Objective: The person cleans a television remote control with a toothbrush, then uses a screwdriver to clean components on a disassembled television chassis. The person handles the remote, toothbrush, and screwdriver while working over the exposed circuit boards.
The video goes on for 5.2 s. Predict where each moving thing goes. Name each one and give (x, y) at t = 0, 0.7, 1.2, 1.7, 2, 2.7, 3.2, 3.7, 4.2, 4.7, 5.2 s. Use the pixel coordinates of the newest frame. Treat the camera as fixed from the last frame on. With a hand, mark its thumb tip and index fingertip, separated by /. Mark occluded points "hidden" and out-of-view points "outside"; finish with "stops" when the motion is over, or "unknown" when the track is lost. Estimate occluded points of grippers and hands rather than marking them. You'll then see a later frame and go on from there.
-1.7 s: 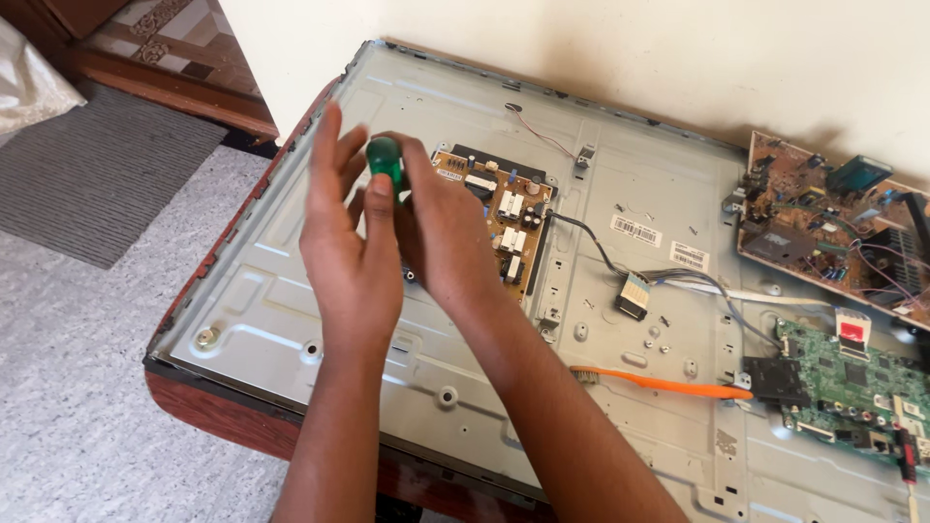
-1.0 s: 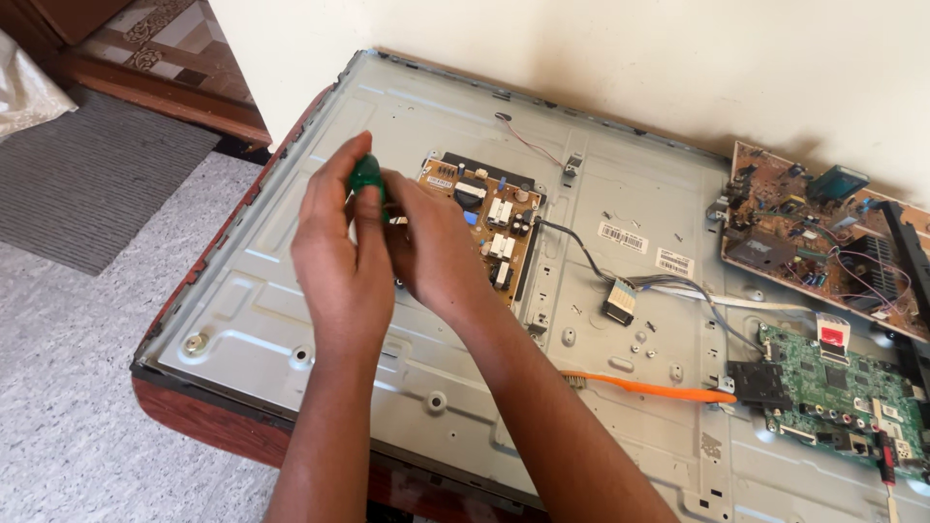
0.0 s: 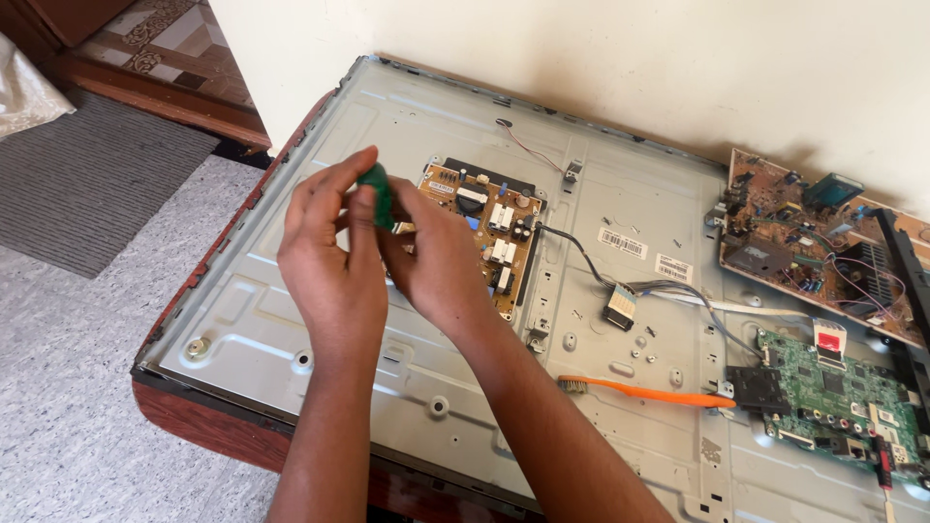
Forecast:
green-handled screwdriver: (378, 198) (363, 194) (388, 184) (390, 186) (396, 194) (363, 194) (323, 187) (353, 188) (394, 190) (571, 134) (581, 139)
left hand: (371, 185)/(373, 154) (381, 194)/(365, 153) (399, 192)/(383, 146) (402, 195)/(386, 153) (397, 189)/(389, 149) (384, 200)/(352, 150) (346, 184)/(287, 148) (371, 187)/(319, 149) (428, 202)/(388, 154) (526, 248)/(496, 196) (533, 317)/(525, 272)
right hand: (376, 222)/(379, 184) (375, 225)/(367, 181) (391, 225)/(385, 189) (388, 230)/(386, 194) (391, 231)/(388, 195) (417, 237)/(401, 193) (449, 232)/(426, 220) (638, 335)/(626, 318) (627, 312)/(620, 297) (558, 166)/(545, 167) (564, 160)/(557, 165)

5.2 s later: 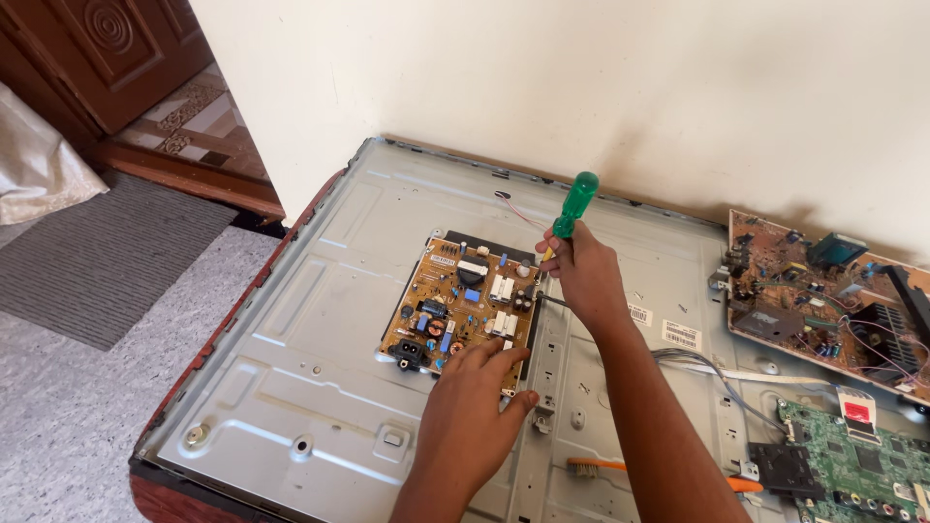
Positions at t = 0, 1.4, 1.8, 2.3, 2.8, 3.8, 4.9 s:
green-handled screwdriver: (571, 212) (559, 217) (556, 227) (560, 222) (583, 222) (586, 205) (579, 205)
left hand: (532, 396)/(522, 347) (509, 376)/(505, 327) (573, 206)/(581, 167) (587, 205)/(564, 188) (608, 210)/(611, 184) (603, 212)/(584, 198) (583, 210)/(597, 175)
right hand: (556, 233)/(550, 237) (548, 247)/(548, 244) (540, 247)/(542, 243) (546, 256)/(567, 243) (561, 244)/(573, 230) (559, 228)/(577, 212) (567, 218)/(575, 201)

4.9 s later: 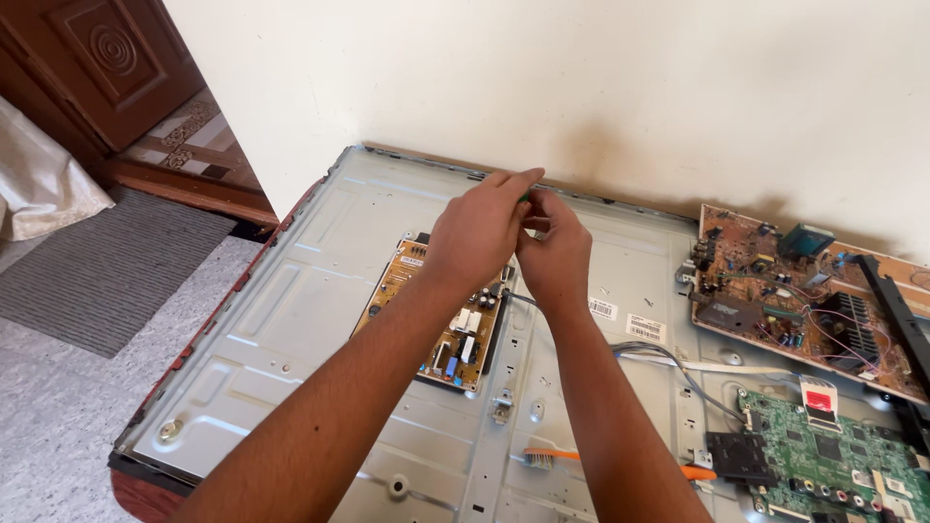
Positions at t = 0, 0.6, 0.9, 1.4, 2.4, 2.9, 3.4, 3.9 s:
green-handled screwdriver: (523, 199) (529, 196) (531, 198) (534, 198) (517, 207) (521, 210) (497, 186) (403, 359)
left hand: (522, 203)/(536, 167) (534, 202)/(542, 177) (538, 205)/(533, 186) (543, 206)/(546, 179) (531, 205)/(525, 175) (541, 219)/(520, 188) (521, 177)/(493, 152) (425, 329)/(394, 303)
right hand: (514, 212)/(523, 195) (521, 215)/(536, 194) (523, 216)/(537, 191) (529, 213)/(545, 193) (516, 222)/(535, 195) (514, 238)/(531, 207) (537, 248)/(531, 230) (504, 274)/(498, 265)

